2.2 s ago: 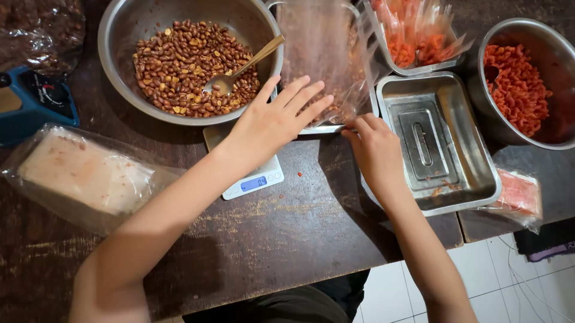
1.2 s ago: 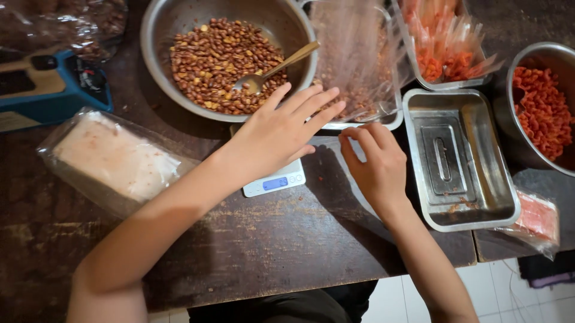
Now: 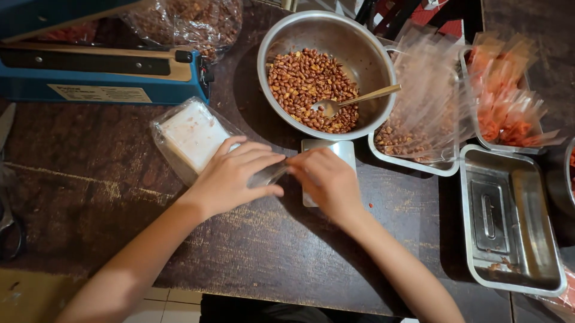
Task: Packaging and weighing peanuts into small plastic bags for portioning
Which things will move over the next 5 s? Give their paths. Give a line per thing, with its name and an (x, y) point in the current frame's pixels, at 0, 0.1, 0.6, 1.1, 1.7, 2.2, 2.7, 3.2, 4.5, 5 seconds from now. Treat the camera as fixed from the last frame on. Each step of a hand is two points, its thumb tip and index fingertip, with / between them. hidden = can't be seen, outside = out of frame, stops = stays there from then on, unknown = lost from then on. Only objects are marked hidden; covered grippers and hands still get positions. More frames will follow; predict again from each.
small clear plastic bag: (270, 174) (288, 167) (343, 164) stops
left hand: (283, 193)/(279, 161) (285, 172)/(286, 161) (332, 162)/(342, 146) (328, 166)/(329, 152) (325, 165)/(326, 153) (325, 168)/(326, 152) stops
right hand: (292, 166)/(289, 165) (311, 162)/(307, 155) (351, 174)/(360, 161) (363, 169)/(363, 172) (365, 166)/(372, 163) (366, 166)/(366, 165) (369, 170)/(365, 170) (364, 171)/(364, 167) (361, 175)/(362, 171) (362, 179)/(367, 167)

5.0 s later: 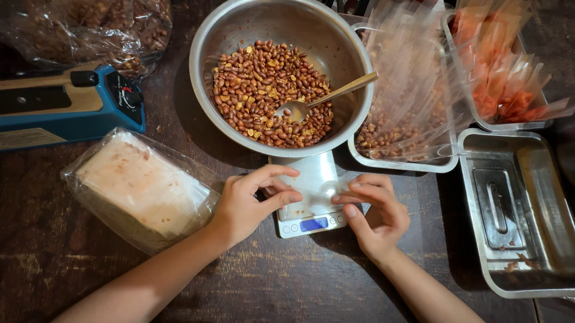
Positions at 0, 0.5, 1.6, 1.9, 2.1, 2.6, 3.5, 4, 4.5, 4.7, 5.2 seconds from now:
metal spoon: (326, 97) (326, 97) (326, 97) (326, 97) (326, 97) (326, 97) (326, 97) (325, 96) (325, 93) (309, 96) (313, 79)
small clear plastic bag: (315, 190) (316, 191) (319, 199) (319, 204) (320, 209) (318, 201) (305, 201) (302, 197) (309, 193) stops
left hand: (299, 198)/(297, 177) (299, 197)/(296, 177) (313, 220)/(307, 177) (317, 222)/(314, 195) (318, 223)/(314, 200) (307, 202)/(306, 189) (298, 197)/(295, 195) stops
right hand: (345, 203)/(349, 187) (338, 204)/(341, 202) (360, 192)/(354, 195) (341, 206)/(344, 206) (333, 217)/(333, 213) (345, 219)/(334, 205) (372, 127)/(375, 123) (358, 77)/(376, 72) (357, 76)/(360, 52) (325, 79)/(311, 85) (332, 75)/(321, 75)

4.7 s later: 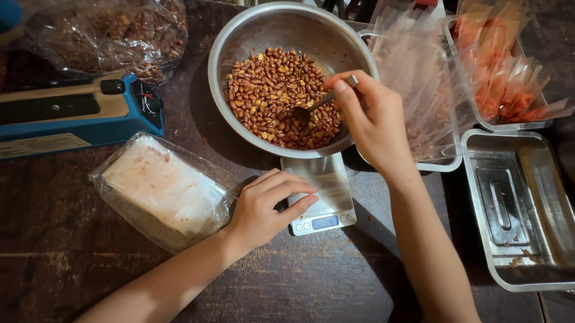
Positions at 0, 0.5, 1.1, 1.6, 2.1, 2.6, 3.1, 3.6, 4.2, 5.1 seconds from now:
metal spoon: (323, 100) (327, 83) (355, 87) (346, 99) (357, 87) (382, 95) (355, 122) (368, 78) (329, 110) (347, 96)
small clear plastic bag: (323, 188) (323, 188) (325, 187) (322, 181) (322, 182) (307, 170) (302, 173) (309, 174) (316, 177) (319, 177)
left hand: (316, 197)/(314, 192) (316, 196)/(314, 193) (315, 196)/(313, 192) (305, 189)/(308, 183) (303, 188)/(303, 185) (289, 177)/(293, 172) (287, 175)/(290, 167) (292, 177)/(295, 171) (298, 181)/(298, 176) (299, 183)/(299, 176)
right hand: (339, 83)/(325, 90) (346, 80)/(334, 80) (382, 75)/(370, 72) (380, 78)/(363, 83) (412, 64)/(393, 62) (449, 50)/(422, 54) (401, 80)/(374, 84) (428, 53)/(408, 58) (359, 90)/(345, 95) (400, 71)/(380, 76)

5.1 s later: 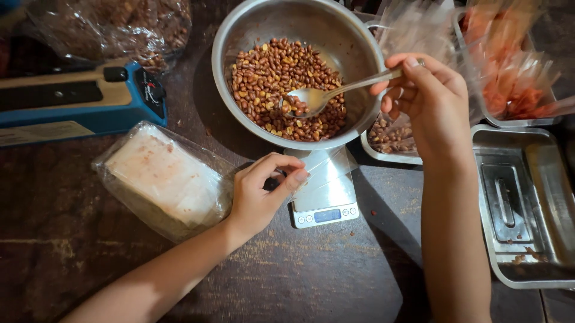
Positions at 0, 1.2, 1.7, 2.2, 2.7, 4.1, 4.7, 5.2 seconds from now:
metal spoon: (353, 86) (414, 164) (397, 187) (418, 152) (381, 134) (353, 134) (420, 144) (442, 164)
small clear plastic bag: (323, 168) (322, 179) (324, 183) (329, 195) (326, 195) (326, 191) (332, 189) (334, 186)
left hand: (302, 174)/(302, 167) (315, 186)/(312, 178) (313, 181)/(312, 176) (320, 192)/(325, 186) (323, 194)/(325, 183) (319, 183)/(320, 183) (318, 183)/(320, 178) (312, 178)/(317, 173)
right hand: (408, 61)/(386, 66) (485, 162)/(462, 162) (461, 219)/(447, 196) (485, 181)/(471, 172) (425, 169)/(415, 152) (411, 146)/(399, 138) (497, 138)/(484, 124) (526, 136)/(498, 138)

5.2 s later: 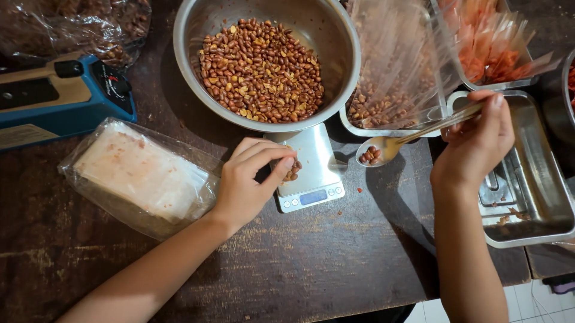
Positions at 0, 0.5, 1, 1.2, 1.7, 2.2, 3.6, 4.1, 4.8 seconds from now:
metal spoon: (420, 134) (406, 144) (386, 145) (400, 138) (425, 116) (358, 93) (367, 108) (420, 126) (382, 142)
right hand: (498, 97)/(472, 101) (477, 103)/(449, 111) (451, 125)/(428, 120) (477, 119)/(451, 114) (517, 107)/(497, 102) (410, 115)/(399, 96) (441, 110)/(430, 109) (500, 104)/(486, 93) (449, 127)/(430, 114)

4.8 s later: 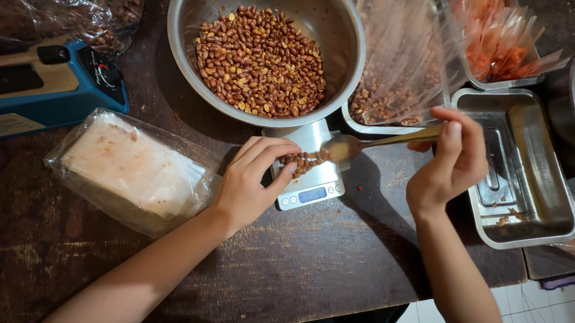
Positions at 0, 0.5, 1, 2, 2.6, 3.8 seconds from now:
metal spoon: (386, 141) (425, 131) (389, 84) (315, 102) stops
left hand: (293, 162)/(298, 150) (289, 161)/(296, 149) (287, 161)/(295, 150) (287, 156)/(295, 152) (289, 157)/(295, 156) (301, 170)/(301, 164)
right hand: (458, 127)/(438, 112) (527, 119)/(502, 105) (460, 121)/(448, 105) (369, 137)/(378, 129) (329, 160)/(342, 159) (307, 187)/(317, 154)

